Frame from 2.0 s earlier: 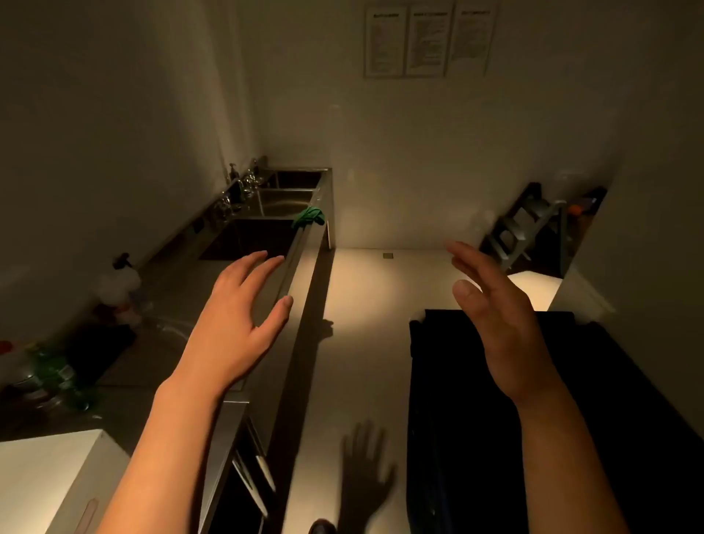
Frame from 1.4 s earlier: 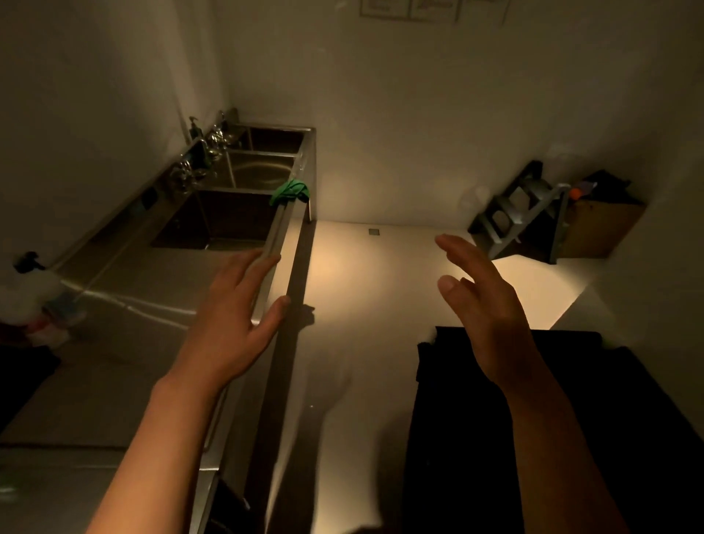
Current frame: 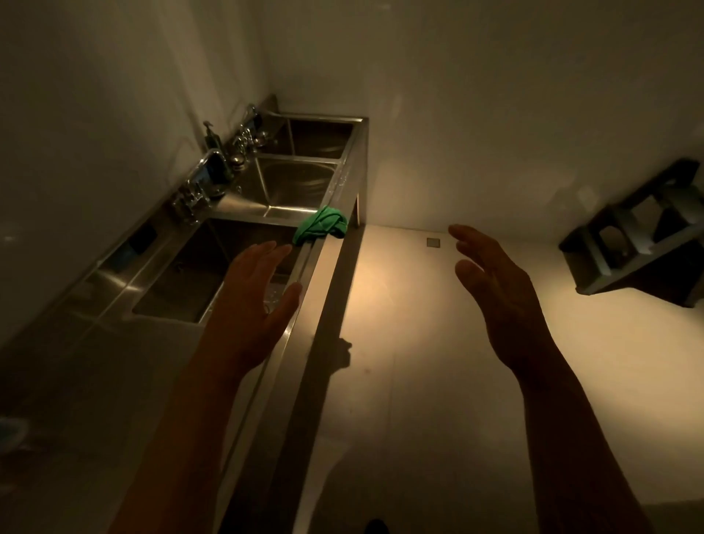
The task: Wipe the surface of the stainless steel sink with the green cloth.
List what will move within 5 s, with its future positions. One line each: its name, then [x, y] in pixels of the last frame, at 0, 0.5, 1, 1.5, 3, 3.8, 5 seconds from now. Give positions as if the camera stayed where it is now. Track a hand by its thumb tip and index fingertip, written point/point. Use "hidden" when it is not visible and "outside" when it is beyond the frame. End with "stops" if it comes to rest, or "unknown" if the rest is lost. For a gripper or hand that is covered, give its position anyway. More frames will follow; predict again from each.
left hand: [300, 286]/[286, 248] [350, 234]/[335, 203] [349, 191]/[342, 167] [341, 143]/[335, 132] [339, 121]/[326, 114] [274, 166]/[257, 165] [327, 238]/[307, 247]
right hand: [460, 261]/[454, 225] [500, 211]/[493, 185] [471, 164]/[470, 146] [431, 111]/[434, 101] [395, 84]/[384, 83] [300, 116]/[290, 116] [321, 228]/[303, 227]

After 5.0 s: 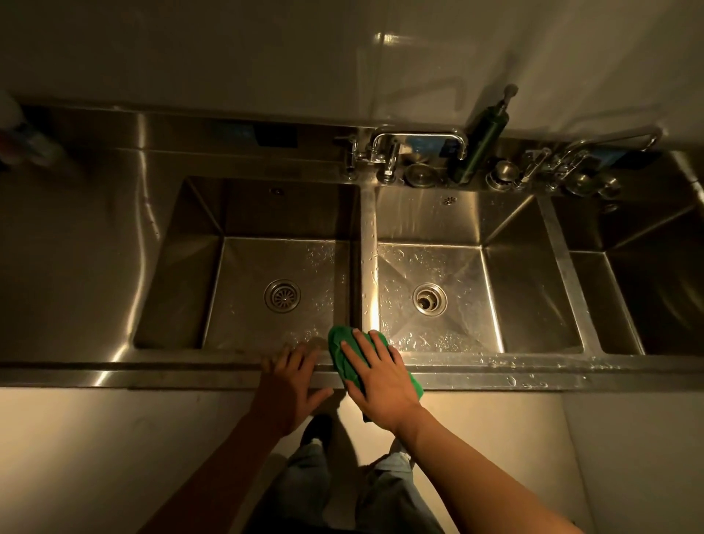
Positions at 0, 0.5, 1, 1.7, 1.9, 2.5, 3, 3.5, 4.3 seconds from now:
green cleaning cloth: [361, 359] [376, 357] [450, 360] [530, 367] [510, 366] [468, 367] [533, 365] [578, 363] [583, 349]
left hand: [329, 397]/[314, 360] [359, 400]/[350, 357] [391, 406]/[386, 365] [435, 391]/[433, 361] [441, 401]/[427, 360] [440, 401]/[431, 362] [500, 388]/[487, 354] [549, 391]/[520, 358] [551, 377]/[532, 358]
right hand: [348, 380]/[347, 343] [378, 385]/[371, 351] [466, 386]/[459, 351] [541, 377]/[540, 349] [516, 376]/[519, 350] [478, 383]/[472, 352] [550, 384]/[542, 354] [606, 385]/[589, 358] [591, 374]/[593, 339]

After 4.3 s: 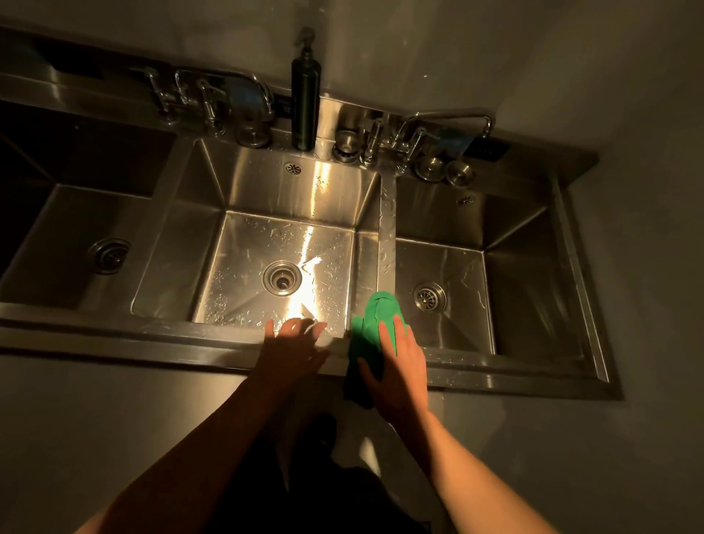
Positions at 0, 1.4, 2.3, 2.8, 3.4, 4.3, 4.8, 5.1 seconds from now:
green cleaning cloth: [374, 336] [376, 226] [376, 217] [376, 296] [372, 335] [210, 325] [134, 322] [142, 323]
left hand: [323, 362]/[316, 340] [374, 339]/[393, 306] [366, 331]/[378, 300] [329, 355]/[328, 334] [304, 368]/[300, 334] [152, 355]/[156, 325] [113, 364]/[82, 315] [155, 348]/[124, 296]
right hand: [365, 362]/[383, 326] [378, 230]/[382, 203] [377, 229]/[387, 194] [371, 310]/[380, 279] [363, 346]/[365, 323] [186, 336]/[192, 306] [92, 319]/[103, 290] [168, 315]/[172, 282]

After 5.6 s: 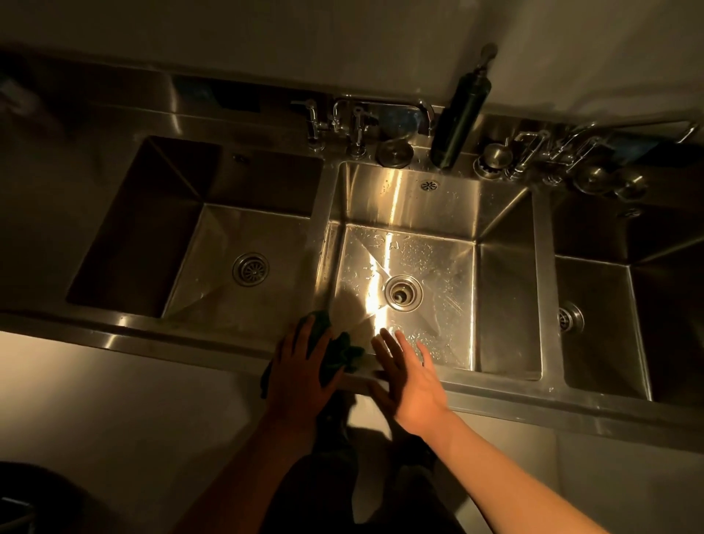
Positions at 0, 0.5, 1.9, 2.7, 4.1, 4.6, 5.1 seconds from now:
green cleaning cloth: [321, 350] [314, 306] [340, 191] [323, 293] [314, 330] [338, 267] [340, 216]
left hand: [343, 367]/[328, 332] [330, 319]/[323, 283] [346, 203]/[342, 174] [328, 314]/[329, 279] [285, 281]/[294, 269] [321, 254]/[314, 227] [323, 252]/[316, 226]
right hand: [373, 379]/[381, 337] [382, 367]/[389, 341] [370, 340]/[385, 320] [371, 332]/[383, 321] [321, 328]/[327, 316] [348, 262]/[350, 267] [344, 209]/[346, 219]

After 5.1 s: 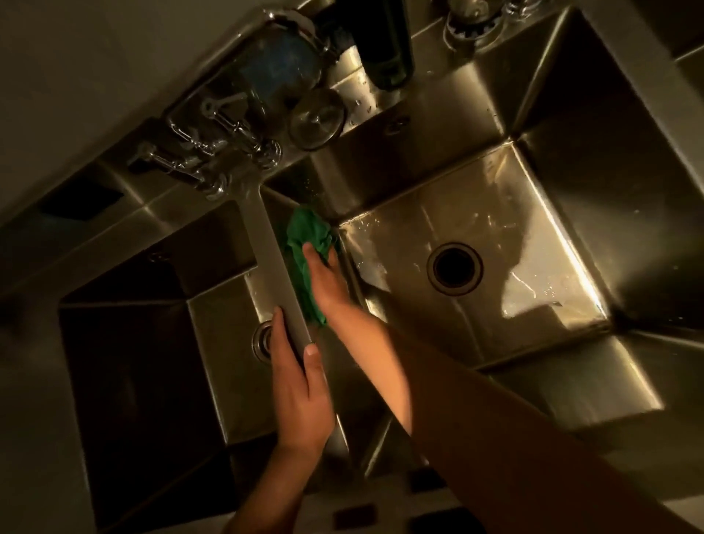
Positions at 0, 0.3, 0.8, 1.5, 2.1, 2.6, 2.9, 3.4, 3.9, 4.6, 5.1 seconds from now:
green cleaning cloth: [309, 249] [316, 233] [354, 316] [293, 225] [350, 307] [375, 375] [439, 390] [392, 431] [398, 411] [414, 402] [456, 388]
left hand: [308, 342]/[277, 310] [309, 342]/[278, 311] [309, 342]/[277, 310] [304, 344]/[277, 312] [302, 343]/[272, 313] [302, 343]/[270, 313] [308, 354]/[280, 322] [401, 442]/[377, 395] [403, 436]/[390, 415] [402, 444]/[386, 417] [396, 432]/[387, 410]
right hand: [304, 242]/[322, 241] [311, 236]/[324, 233] [349, 311]/[356, 318] [285, 230]/[300, 228] [341, 309]/[341, 311] [385, 398]/[379, 376] [465, 391]/[432, 372] [397, 436]/[385, 432] [415, 414]/[404, 411] [413, 433]/[398, 409] [465, 394]/[454, 379]

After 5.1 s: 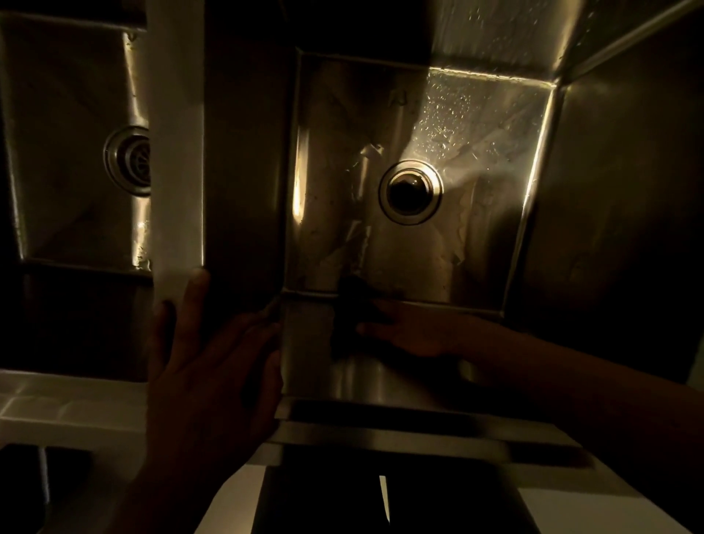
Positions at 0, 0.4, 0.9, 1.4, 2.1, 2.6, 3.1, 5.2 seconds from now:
green cleaning cloth: [352, 315] [414, 330] [482, 373] [583, 285] [650, 89] [569, 274] [443, 138] hidden
left hand: [277, 350]/[274, 319] [273, 351]/[272, 327] [455, 385]/[416, 361] [549, 396]/[492, 364] [543, 398]/[494, 361] [532, 375]/[505, 341] [337, 195]/[334, 183] unknown
right hand: [360, 326]/[353, 305] [420, 348]/[412, 322] [490, 391]/[474, 374] [563, 330]/[539, 304] [618, 147]/[614, 110] [544, 309]/[538, 285] [475, 181]/[438, 149] unknown

